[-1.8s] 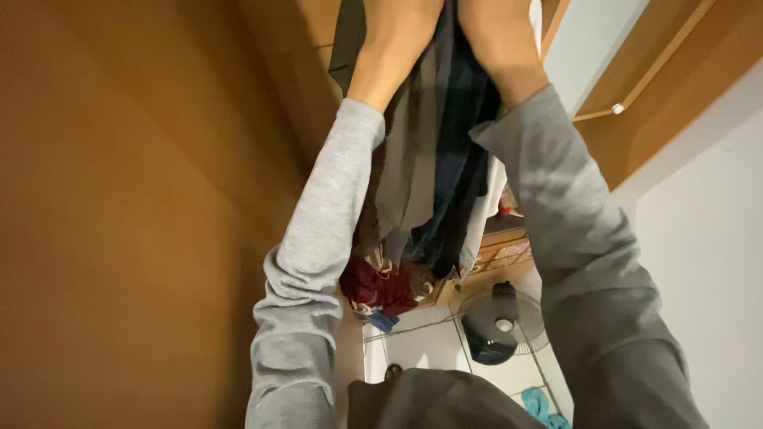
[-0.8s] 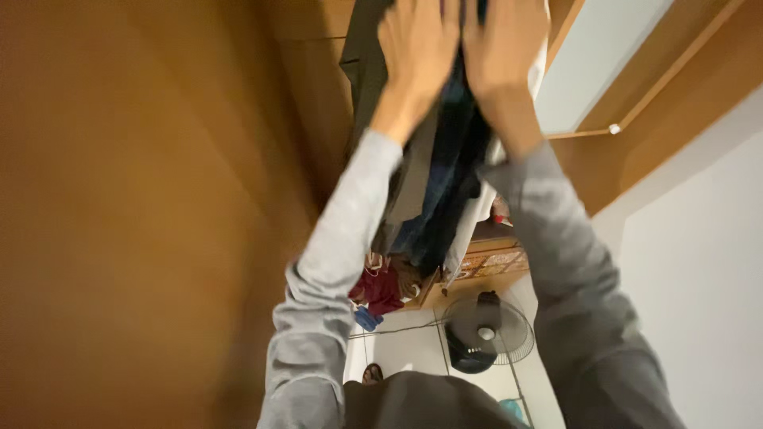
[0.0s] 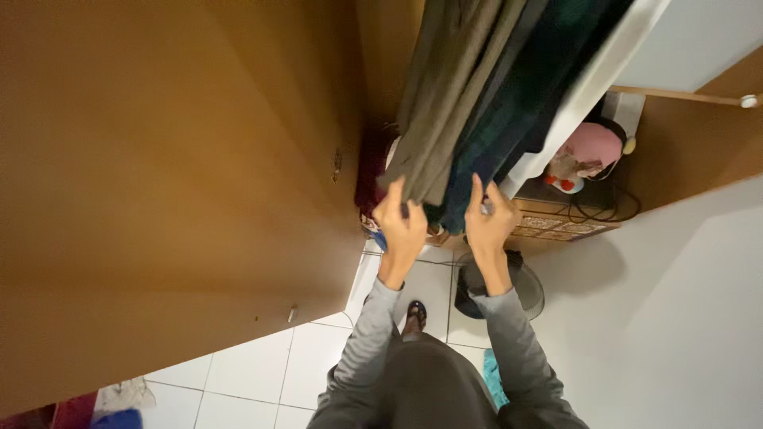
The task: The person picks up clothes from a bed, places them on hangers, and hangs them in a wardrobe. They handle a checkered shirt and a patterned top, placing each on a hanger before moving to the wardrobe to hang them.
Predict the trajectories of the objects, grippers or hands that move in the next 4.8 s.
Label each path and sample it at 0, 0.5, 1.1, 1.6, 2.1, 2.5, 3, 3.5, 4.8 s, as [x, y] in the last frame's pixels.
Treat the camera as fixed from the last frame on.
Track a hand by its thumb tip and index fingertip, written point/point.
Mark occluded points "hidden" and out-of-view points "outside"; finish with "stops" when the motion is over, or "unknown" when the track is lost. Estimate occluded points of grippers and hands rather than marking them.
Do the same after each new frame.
bunch of dark and white garments: [495, 95] [488, 123] [415, 167] hidden hidden hidden hidden hidden hidden
left hand: [412, 195]/[406, 173] [431, 178]/[425, 182] [330, 314]/[334, 294] outside outside outside outside outside outside
right hand: [476, 178]/[478, 187] [492, 163]/[536, 144] [359, 287]/[356, 267] outside outside outside outside outside outside

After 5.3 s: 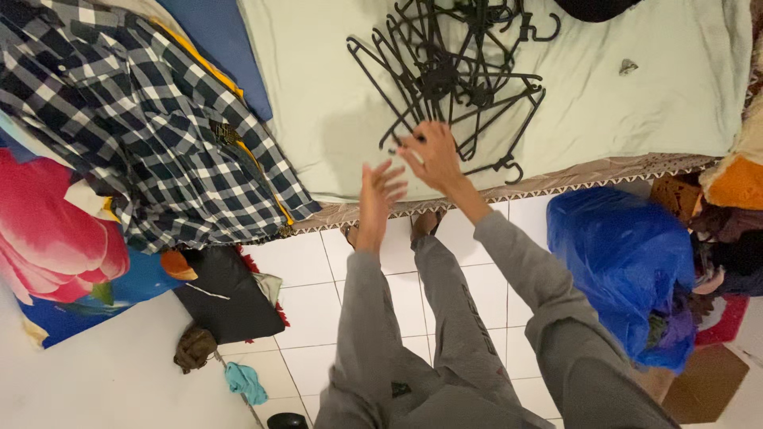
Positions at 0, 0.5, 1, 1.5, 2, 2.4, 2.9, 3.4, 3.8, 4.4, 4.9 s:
black plastic hanger: [435, 89] [453, 115] [441, 128] [422, 123] [430, 121] [400, 148] [381, 167] [361, 180] [344, 201] [162, 266] [350, 268]
black plastic hanger: hidden hidden hidden hidden hidden hidden [458, 142] [486, 170] [503, 274] [637, 337] [699, 421]
left hand: [366, 170]/[392, 164] [403, 147]/[405, 138] [377, 157]/[382, 146] [369, 139]/[367, 146] [396, 138]/[397, 139] [421, 176]/[414, 159] [377, 209]/[390, 174] [348, 227]/[377, 178] [383, 269]/[368, 279] [291, 404]/[253, 361] [402, 354]/[387, 314]
right hand: [398, 150]/[403, 140] [452, 164]/[476, 142] [484, 108]/[493, 98] [468, 102]/[481, 77] [427, 143]/[418, 123] [405, 221]/[401, 206] [440, 185]/[449, 178] [409, 166]/[413, 139] [383, 250]/[377, 239] [500, 281]/[498, 268] [612, 381]/[568, 306]

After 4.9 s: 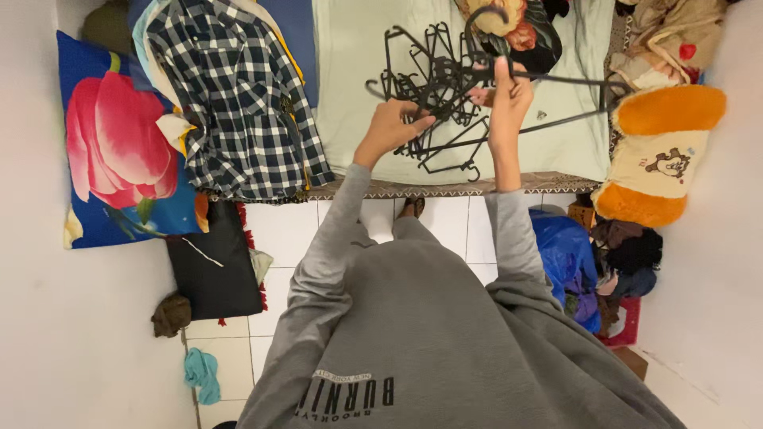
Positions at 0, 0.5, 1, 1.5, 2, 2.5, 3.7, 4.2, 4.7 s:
black plastic hanger: [411, 95] [419, 105] [418, 117] [387, 144] [377, 127] [341, 83] [361, 67] hidden hidden
black plastic hanger: [525, 98] [502, 118] [460, 149] [420, 149] [393, 138] [394, 121] [370, 109] [348, 75] hidden
left hand: [433, 120]/[424, 118] [423, 132]/[426, 124] [440, 163]/[434, 155] [402, 190]/[387, 195] [390, 166]/[381, 172] [352, 75]/[344, 83] [378, 114]/[380, 111] [358, 64]/[355, 58] unknown
right hand: [500, 68]/[492, 71] [515, 96]/[508, 92] [482, 126]/[456, 110] [431, 138]/[415, 135] [401, 131]/[393, 132] [407, 140]/[413, 136] [401, 139]/[410, 136] [439, 129]/[441, 133] [460, 121]/[453, 124]

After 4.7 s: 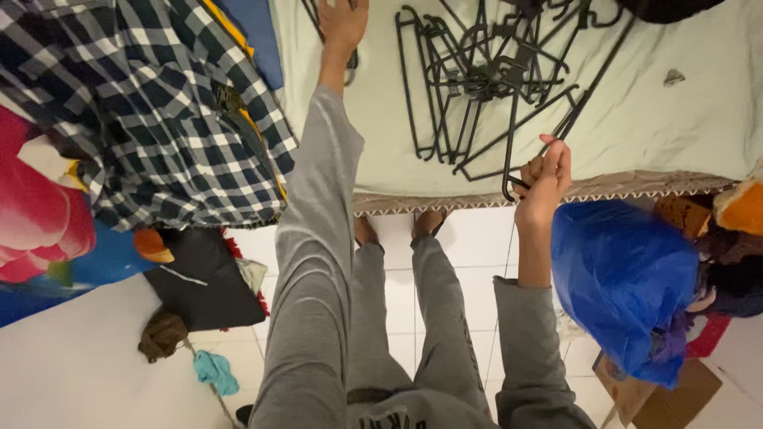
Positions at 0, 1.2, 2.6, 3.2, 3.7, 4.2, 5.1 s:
black plastic hanger: [554, 95] [375, 23] [364, 31] [364, 31] hidden hidden hidden
black plastic hanger: hidden [527, 52] [308, 33] [308, 40] [308, 40] [308, 40] hidden
black plastic hanger: hidden hidden [530, 41] [622, 34] [315, 31] [287, 69] [298, 104]
right hand: [558, 139]/[538, 138] [508, 80]/[541, 62] [530, 58]/[554, 48] [589, 91]/[580, 84] [384, 124]/[388, 104] unknown

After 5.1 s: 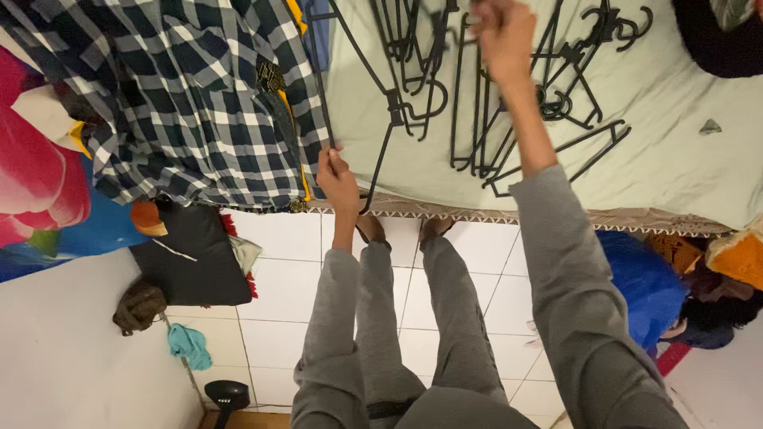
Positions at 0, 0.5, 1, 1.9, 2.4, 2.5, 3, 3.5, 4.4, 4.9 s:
black plastic hanger: [355, 107] [402, 66] [411, 55] [426, 38] hidden hidden hidden hidden hidden hidden
black plastic hanger: [459, 30] [434, 38] hidden hidden hidden hidden hidden hidden hidden hidden
black plastic hanger: [560, 77] [560, 77] [572, 92] [670, 102] [489, 70] [452, 47] [428, 55] [428, 55] hidden hidden
black plastic hanger: [572, 161] [572, 161] [572, 161] [572, 161] [572, 161] [572, 161] [555, 179] [555, 219] [447, 86] hidden
left hand: [332, 150]/[341, 151] [368, 85]/[373, 84] unknown
right hand: [485, 11]/outside [522, 87]/[549, 77] [525, 115]/[563, 98] [663, 118]/[657, 117] [500, 133]/[488, 122] [532, 146]/[550, 142] [567, 183]/[592, 186] [574, 224]/[595, 200] [535, 37]/[519, 43] [494, 96]/[543, 99]

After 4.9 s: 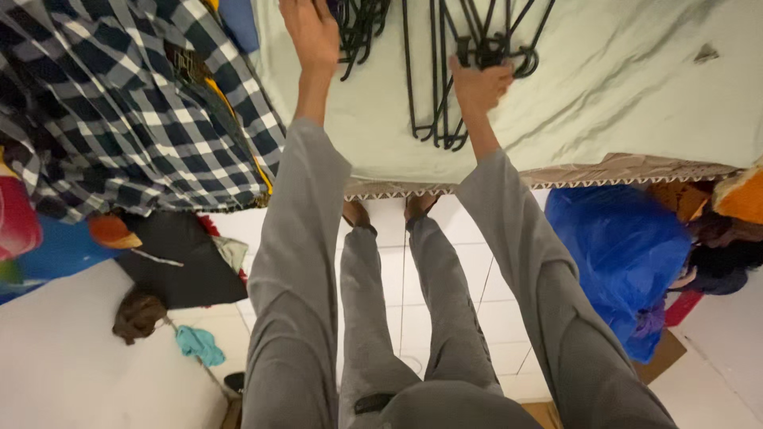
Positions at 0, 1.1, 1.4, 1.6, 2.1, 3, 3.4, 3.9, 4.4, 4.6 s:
checkered shirt: [125, 105] [125, 105] [125, 105] [125, 105] [125, 105] [125, 105] [125, 105] [163, 29] [174, 73] [186, 114]
black plastic hanger: [463, 54] [489, 118] [476, 116] [473, 95] [517, 114] outside [177, 382] [131, 242] [198, 301] [232, 326]
black plastic hanger: [429, 54] [478, 106] [461, 107] [447, 93] [448, 116] [452, 95] stops
right hand: [457, 58]/[513, 53] [478, 127]/[502, 134] [469, 138]/[488, 132] [468, 127]/[482, 128] [540, 155]/[524, 167] outside outside/[229, 389] [156, 292]/[174, 262] [218, 336]/[231, 330] [249, 357]/[267, 362]

